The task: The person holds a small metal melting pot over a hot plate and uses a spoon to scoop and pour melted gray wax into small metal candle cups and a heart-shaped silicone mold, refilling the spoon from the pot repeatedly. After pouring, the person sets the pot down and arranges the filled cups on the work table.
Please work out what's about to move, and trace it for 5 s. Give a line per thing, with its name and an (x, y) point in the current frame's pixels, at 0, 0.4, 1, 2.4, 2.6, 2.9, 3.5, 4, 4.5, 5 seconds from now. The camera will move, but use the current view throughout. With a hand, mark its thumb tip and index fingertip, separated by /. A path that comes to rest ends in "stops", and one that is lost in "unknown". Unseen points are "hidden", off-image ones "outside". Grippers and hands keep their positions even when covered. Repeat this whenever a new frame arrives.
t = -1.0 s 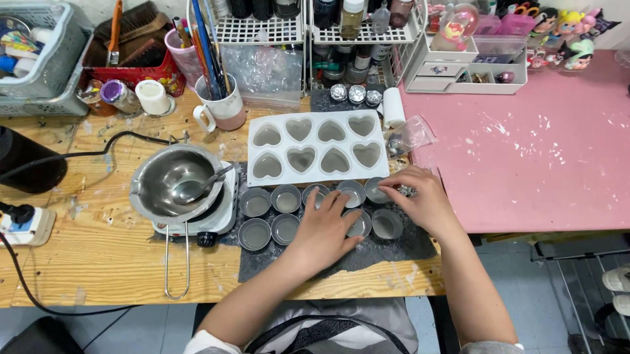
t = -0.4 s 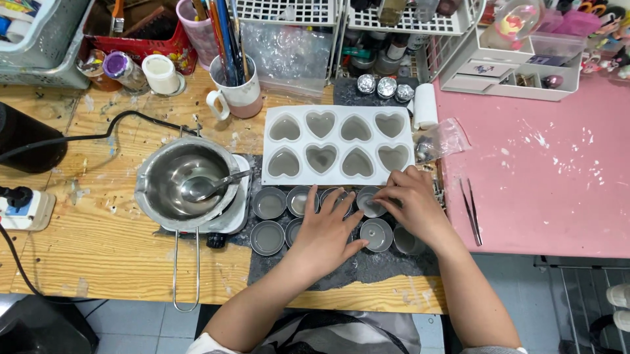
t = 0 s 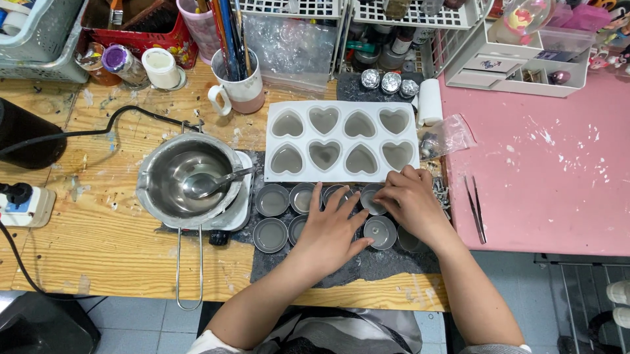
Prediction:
small candle wick with metal tab: hidden hidden hidden hidden hidden (449, 217) (423, 242) (420, 259) (421, 264) (425, 262)
left hand: (369, 244)/(364, 213) (370, 243)/(363, 211) (370, 244)/(363, 213) (388, 239)/(381, 205) (392, 243)/(390, 213) (398, 246)/(401, 223) (413, 263)/(419, 238) (413, 267)/(415, 258) (412, 273)/(417, 263) (413, 274)/(420, 262)
right hand: (380, 205)/(379, 201) (378, 203)/(377, 199) (379, 205)/(377, 200) (441, 223)/(445, 213) (445, 223)/(450, 214) (450, 222)/(455, 216) (431, 249)/(439, 245) (424, 259)/(428, 256) (425, 265)/(429, 260) (429, 262)/(435, 258)

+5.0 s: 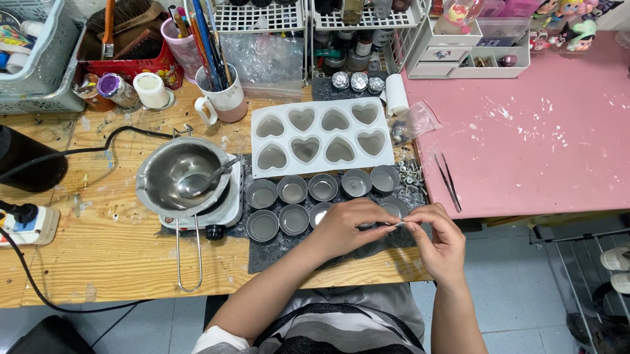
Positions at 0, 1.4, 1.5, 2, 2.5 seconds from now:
left hand: (390, 234)/(396, 222) (386, 226)/(383, 201) stops
right hand: (406, 224)/(410, 219) (395, 216)/(394, 208) stops

